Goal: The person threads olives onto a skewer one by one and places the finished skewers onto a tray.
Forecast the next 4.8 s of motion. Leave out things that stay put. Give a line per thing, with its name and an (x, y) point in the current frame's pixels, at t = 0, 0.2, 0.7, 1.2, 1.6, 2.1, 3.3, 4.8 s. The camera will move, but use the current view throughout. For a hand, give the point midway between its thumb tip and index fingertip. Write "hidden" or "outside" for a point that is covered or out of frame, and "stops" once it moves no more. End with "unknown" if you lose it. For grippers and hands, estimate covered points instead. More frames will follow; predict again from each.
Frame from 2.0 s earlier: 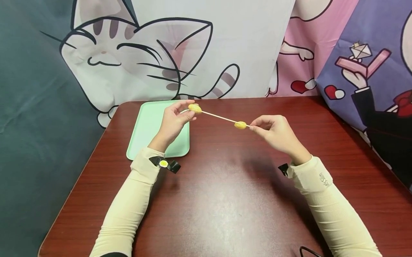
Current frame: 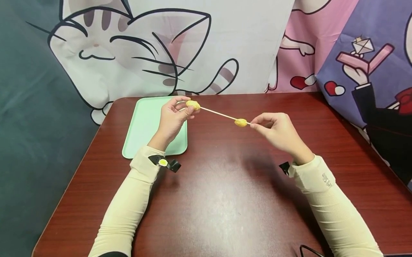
yellow-green olive: (193, 105) (193, 105) (197, 109) (199, 108) (198, 109) (199, 109) (211, 113) (224, 118)
left hand: (192, 103) (193, 104) (195, 109) (197, 109) (197, 109) (198, 110) (211, 114) (172, 119)

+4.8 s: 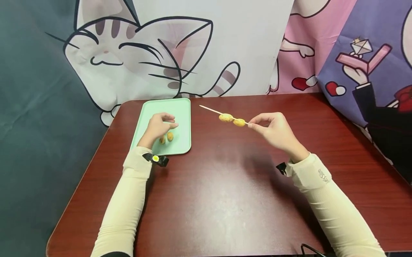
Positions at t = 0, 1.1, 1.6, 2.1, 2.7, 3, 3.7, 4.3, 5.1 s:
yellow-green olive: (226, 118) (230, 117) (223, 118) (224, 120) (219, 116) (219, 113) (224, 117) (224, 119) (230, 119)
left hand: (176, 120) (183, 124) (224, 114) (224, 117) (233, 120) (233, 118) (222, 116) (222, 118) (228, 118)

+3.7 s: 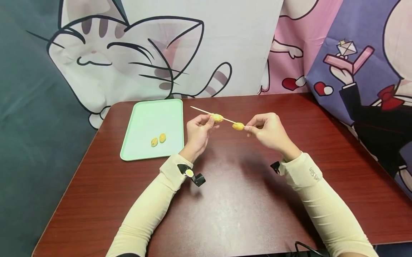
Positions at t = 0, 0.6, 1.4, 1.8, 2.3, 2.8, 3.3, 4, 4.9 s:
wooden skewer: (221, 117) (221, 118) (218, 115) (229, 113) (228, 121) (225, 124) (225, 120) (229, 115) (230, 116)
yellow-green olive: (238, 126) (238, 126) (235, 125) (246, 124) (246, 130) (242, 132) (244, 128) (249, 125) (250, 126)
yellow-green olive: (217, 118) (216, 119) (223, 120) (234, 118) (233, 125) (230, 128) (230, 124) (236, 120) (237, 120)
yellow-green olive: (162, 138) (162, 138) (162, 138) (162, 138) (162, 138) (172, 120) (189, 100) (193, 100) (191, 103)
left hand: (214, 116) (214, 118) (220, 119) (165, 119) (164, 136) (174, 118) (185, 98) (191, 101) (190, 100)
right hand: (245, 130) (247, 128) (243, 127) (254, 126) (255, 132) (251, 133) (252, 130) (258, 127) (258, 127)

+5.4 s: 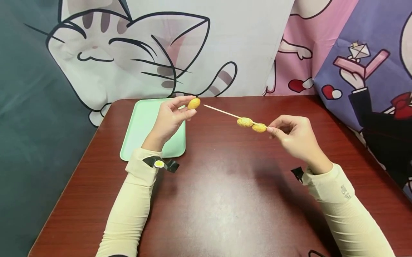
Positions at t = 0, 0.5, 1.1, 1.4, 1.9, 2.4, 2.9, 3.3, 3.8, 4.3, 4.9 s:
wooden skewer: (238, 117) (240, 118) (239, 121) (240, 121) (238, 122) (233, 123) (231, 122) (227, 121) (224, 119) (222, 119) (229, 119)
yellow-green olive: (259, 128) (262, 128) (261, 132) (262, 132) (261, 133) (255, 134) (252, 134) (247, 133) (244, 131) (241, 130) (249, 129)
yellow-green olive: (245, 123) (248, 124) (247, 127) (248, 126) (247, 128) (241, 129) (238, 128) (234, 126) (230, 125) (229, 124) (236, 124)
yellow-green olive: (194, 104) (199, 107) (200, 108) (200, 109) (200, 109) (201, 109) (206, 110) (209, 112) (211, 113) (216, 117) (223, 118)
left hand: (195, 105) (196, 106) (197, 107) (197, 107) (198, 108) (200, 109) (204, 111) (207, 113) (209, 115) (215, 119) (169, 123)
right hand: (268, 130) (272, 131) (271, 133) (271, 133) (270, 135) (263, 137) (260, 138) (255, 136) (251, 134) (249, 133) (257, 131)

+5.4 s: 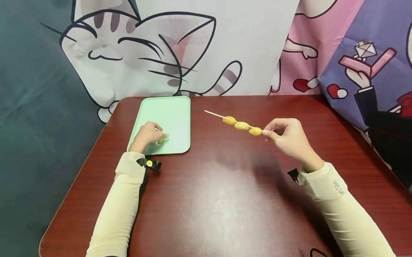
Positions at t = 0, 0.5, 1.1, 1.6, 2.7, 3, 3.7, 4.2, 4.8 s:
yellow-green olive: (161, 139) (170, 130) (182, 118) (199, 115) (202, 114) (203, 113) (201, 109) (203, 107) (205, 108)
left hand: (164, 132) (163, 140) (181, 118) (196, 115) (198, 114) (199, 114) (194, 106) (196, 108) (199, 109)

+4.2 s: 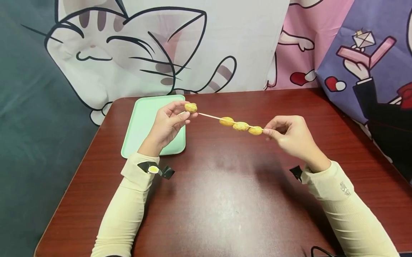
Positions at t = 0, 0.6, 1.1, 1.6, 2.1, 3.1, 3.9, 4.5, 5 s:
wooden skewer: (234, 122) (232, 120) (230, 121) (229, 122) (227, 122) (225, 120) (231, 120) (230, 120) (226, 116)
yellow-green olive: (256, 131) (254, 130) (253, 130) (250, 132) (248, 131) (246, 130) (253, 128) (251, 128) (245, 124)
yellow-green olive: (241, 126) (239, 125) (238, 125) (236, 127) (234, 127) (232, 125) (238, 125) (238, 125) (232, 120)
yellow-green olive: (227, 121) (225, 120) (224, 120) (223, 121) (221, 121) (219, 119) (225, 120) (224, 121) (219, 116)
yellow-green olive: (191, 108) (192, 109) (194, 111) (198, 113) (200, 114) (205, 115) (211, 117) (210, 118) (206, 113)
left hand: (188, 108) (191, 108) (194, 111) (196, 115) (199, 116) (204, 117) (193, 112) (186, 113) (179, 112)
right hand: (264, 131) (263, 131) (261, 131) (258, 134) (257, 133) (254, 132) (261, 129) (260, 129) (252, 124)

